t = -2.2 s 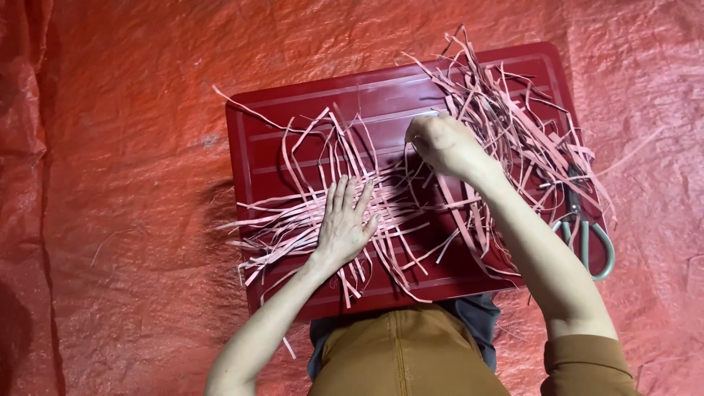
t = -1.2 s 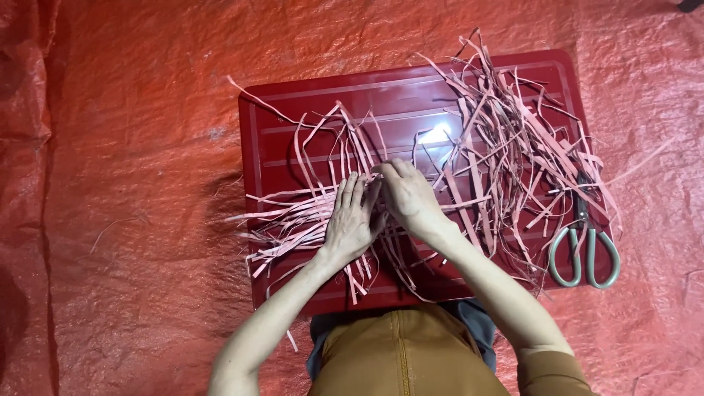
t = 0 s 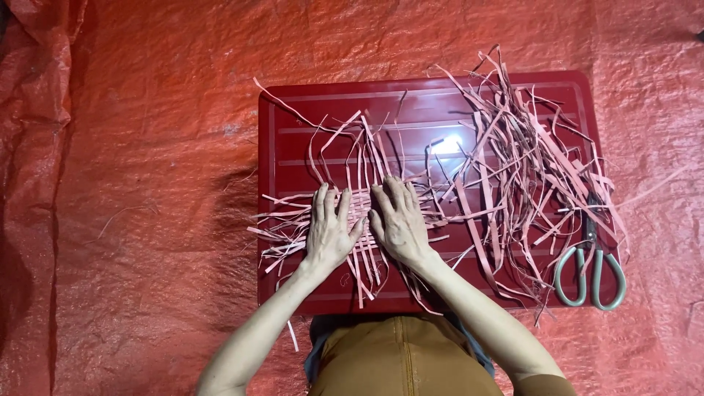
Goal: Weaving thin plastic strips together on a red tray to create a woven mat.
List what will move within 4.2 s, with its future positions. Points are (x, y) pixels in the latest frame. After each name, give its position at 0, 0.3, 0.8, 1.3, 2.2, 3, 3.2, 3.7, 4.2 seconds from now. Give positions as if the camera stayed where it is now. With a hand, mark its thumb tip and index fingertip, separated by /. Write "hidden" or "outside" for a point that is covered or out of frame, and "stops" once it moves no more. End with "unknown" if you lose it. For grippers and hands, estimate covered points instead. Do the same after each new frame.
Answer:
thin pale pink plastic strip: hidden hidden hidden hidden (591, 178) (373, 213) (431, 189) hidden hidden
left hand: (364, 218)/(347, 192) (364, 218)/(347, 194) (354, 222)/(349, 194) (351, 224)/(353, 203) (346, 237)/(345, 213) (364, 232)/(365, 217) (346, 226)/(354, 221) (396, 240)/(409, 223) (395, 245)/(407, 227)
right hand: (370, 212)/(372, 188) (371, 212)/(373, 188) (422, 214)/(415, 188) (518, 207)/(536, 205) (613, 197)/(597, 190) (478, 252)/(459, 248) (483, 241)/(460, 234) (577, 225)/(566, 214) (549, 188)/(550, 178)

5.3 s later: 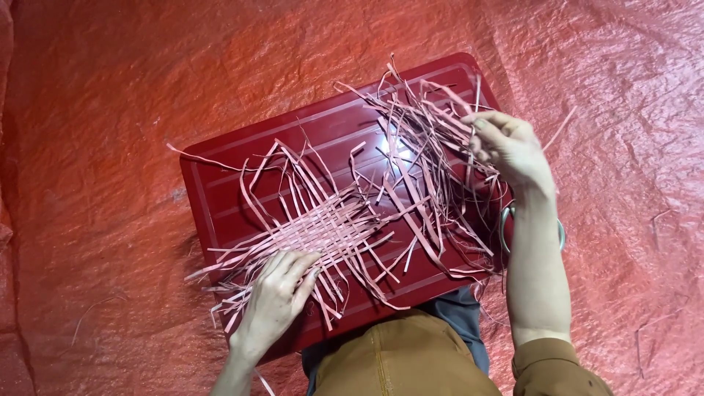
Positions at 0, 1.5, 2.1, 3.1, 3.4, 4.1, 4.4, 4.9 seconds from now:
long pink plastic strip: (460, 105) (329, 261) (373, 372) (275, 282) (268, 287) (262, 263) (274, 244) (295, 243)
left hand: (313, 275)/(316, 254) (294, 246)/(298, 235) outside (196, 334)/(169, 279) (239, 314)/(240, 267) (291, 198)/(302, 197) (296, 191)/(305, 192) (313, 183)/(322, 183)
right hand: (476, 125)/(464, 122) (375, 288)/(365, 288) (432, 316)/(434, 315) (352, 246)/(340, 242) (308, 260)/(297, 262) (307, 248)/(308, 213) (309, 238)/(313, 200) (305, 242)/(309, 208)

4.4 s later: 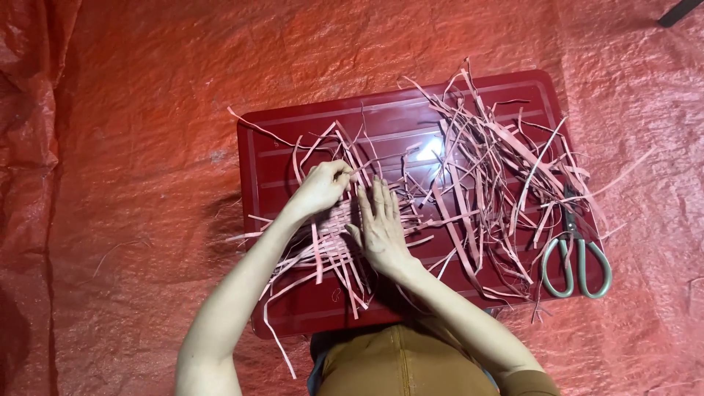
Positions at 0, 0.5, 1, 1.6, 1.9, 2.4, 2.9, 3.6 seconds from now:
long pink plastic strip: (315, 225) (332, 228) (343, 233) (342, 233) (336, 231) stops
left hand: (346, 178)/(354, 180) (363, 173)/(371, 175) (373, 174)/(374, 171) (375, 177)/(372, 171) (357, 164)/(355, 158) (363, 162)/(378, 171) (356, 160)/(364, 155) (350, 183)/(365, 178)

